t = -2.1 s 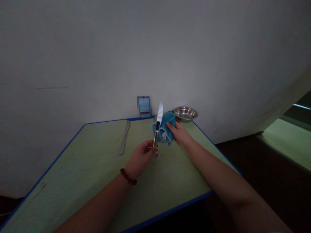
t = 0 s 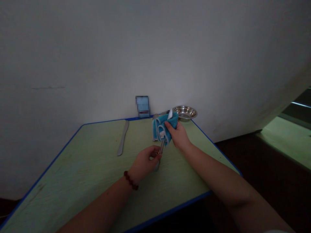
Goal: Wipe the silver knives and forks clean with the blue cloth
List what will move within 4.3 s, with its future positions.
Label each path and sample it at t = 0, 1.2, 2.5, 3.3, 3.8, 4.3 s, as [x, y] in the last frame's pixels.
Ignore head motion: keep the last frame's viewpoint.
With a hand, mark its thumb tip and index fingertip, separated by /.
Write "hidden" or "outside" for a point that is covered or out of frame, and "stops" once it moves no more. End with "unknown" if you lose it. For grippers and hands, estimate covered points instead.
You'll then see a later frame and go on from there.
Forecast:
blue cloth: [164, 127] [169, 124] [173, 122] [178, 118] stops
right hand: [166, 123]/[165, 123] [172, 117]/[171, 118] [177, 114]/[176, 115] [183, 113]/[182, 114] [183, 113]/[181, 114] [186, 113]/[182, 113]

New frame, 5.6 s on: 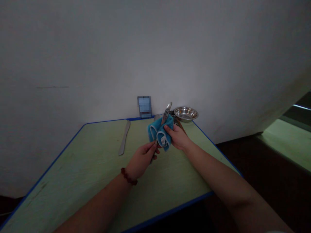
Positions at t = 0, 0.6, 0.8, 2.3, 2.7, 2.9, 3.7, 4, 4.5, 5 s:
silver table knife: [159, 132] [160, 132] [161, 133] [165, 140] [166, 140] [166, 140] [166, 141] [167, 140] [165, 135] [158, 131]
blue cloth: [160, 132] [158, 134] [159, 134] [167, 127] [169, 125] [170, 124] [173, 123] [175, 122] [179, 119] [170, 125]
left hand: [159, 144]/[162, 148] [160, 145]/[161, 152] [160, 146]/[163, 151] [163, 152]/[166, 155] [163, 153]/[166, 155] [163, 154]/[166, 156] [162, 154]/[166, 155] [161, 153]/[164, 155] [158, 151]/[162, 151] [155, 146]/[160, 145]
right hand: [165, 126]/[163, 127] [161, 129]/[160, 129] [161, 129]/[161, 129] [171, 120]/[170, 121] [173, 118]/[172, 119] [174, 117]/[173, 118] [178, 115]/[177, 117] [179, 114]/[178, 116] [184, 113]/[182, 114] [174, 117]/[171, 118]

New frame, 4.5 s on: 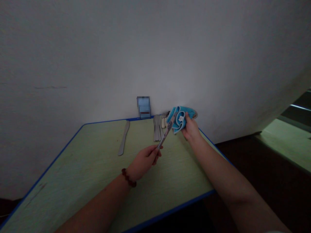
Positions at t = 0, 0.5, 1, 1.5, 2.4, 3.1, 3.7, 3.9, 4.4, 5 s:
silver table knife: [166, 134] [159, 130] [161, 132] [162, 132] [165, 135] [166, 137] stops
blue cloth: [179, 118] [171, 124] [161, 131] [159, 134] [163, 130] [167, 127] [171, 122] [173, 121] [177, 118] [183, 115]
left hand: [159, 150]/[163, 150] [157, 145]/[161, 144] [159, 145]/[161, 150] [161, 146]/[162, 152] [163, 147]/[165, 154] [164, 150]/[167, 151] stops
right hand: [185, 112]/[183, 113] [174, 116]/[172, 117] [166, 122]/[164, 124] [160, 132]/[160, 129] [164, 126]/[163, 126] [169, 121]/[168, 121] [174, 116]/[174, 118] [175, 116]/[175, 117] [180, 114]/[179, 114] [189, 113]/[187, 111]

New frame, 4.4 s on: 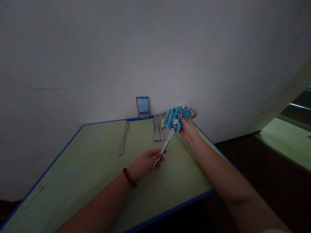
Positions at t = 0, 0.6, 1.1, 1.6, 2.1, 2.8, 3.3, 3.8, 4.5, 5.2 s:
silver table knife: [168, 140] [167, 138] [158, 132] [158, 131] [163, 132] [170, 130] [169, 129] [168, 128] [165, 125] [166, 125]
blue cloth: [176, 118] [182, 115] [172, 121] [163, 129] [162, 131] [168, 126] [167, 126] [164, 128] [160, 132] [161, 131]
left hand: [162, 154]/[167, 153] [162, 152]/[165, 152] [158, 145]/[160, 143] [158, 144]/[161, 141] [160, 144]/[164, 147] [165, 154]/[167, 150] [166, 154]/[168, 153] [165, 153]/[167, 153] [164, 149]/[165, 150] unknown
right hand: [179, 114]/[178, 114] [189, 113]/[186, 111] [176, 116]/[174, 117] [166, 123]/[163, 126] [165, 123]/[164, 125] [171, 118]/[170, 121] [170, 120]/[169, 122] [168, 122]/[166, 124] [162, 127]/[160, 128] [164, 125]/[162, 127]

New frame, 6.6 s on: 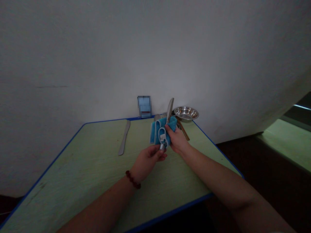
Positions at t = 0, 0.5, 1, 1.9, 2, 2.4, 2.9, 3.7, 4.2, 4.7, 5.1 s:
silver table knife: [167, 126] [164, 124] [162, 122] [154, 122] [151, 123] [144, 126] [138, 129] [133, 128] [130, 129] [127, 129] [126, 128]
blue cloth: [162, 131] [160, 133] [157, 135] [156, 140] [155, 141] [153, 145] [153, 146] stops
left hand: [165, 151]/[166, 150] [162, 149]/[163, 151] [161, 148]/[158, 151] [147, 137]/[145, 134] [147, 136]/[145, 133] [149, 138]/[148, 134] [149, 138]/[147, 141] [144, 135]/[142, 139] [140, 133]/[138, 138] [136, 131]/[134, 136] [134, 130]/[133, 134]
right hand: [165, 125]/[163, 126] [162, 128]/[160, 130] [159, 131]/[158, 134] [155, 138]/[155, 138] [154, 139]/[154, 138] [152, 144]/[151, 142] [150, 148]/[150, 147] stops

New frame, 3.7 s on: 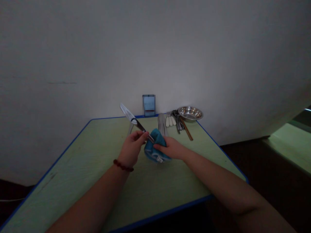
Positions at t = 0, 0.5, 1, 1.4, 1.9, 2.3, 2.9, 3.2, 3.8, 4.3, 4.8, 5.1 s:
silver table knife: [138, 126] [136, 126] [133, 126] [132, 125] [132, 126] [131, 127] [134, 128] [134, 127] [138, 126] [139, 126] [139, 128] [137, 127]
blue cloth: [156, 146] [156, 145] [156, 145] [157, 145] [157, 144] [157, 140] [157, 143] [157, 146] [158, 155] [158, 154] [158, 153] [158, 152]
left hand: [149, 133]/[147, 137] [145, 130]/[143, 135] [141, 129]/[140, 133] [140, 128]/[138, 131] [139, 128]/[139, 130] [140, 129]/[140, 129] [141, 130]/[141, 128] [142, 130]/[142, 128] [144, 131]/[146, 128] [146, 132]/[148, 129] [144, 132]/[146, 129] [144, 132]/[144, 129]
right hand: [154, 146]/[154, 145] [154, 146]/[155, 145] [155, 145]/[155, 145] [155, 145]/[155, 145] [156, 145]/[156, 142] [158, 144]/[158, 139] [155, 149]/[155, 142] [154, 152]/[154, 145] [154, 152]/[153, 151] [154, 151]/[153, 151] [155, 146]/[154, 148] [155, 147]/[155, 147]

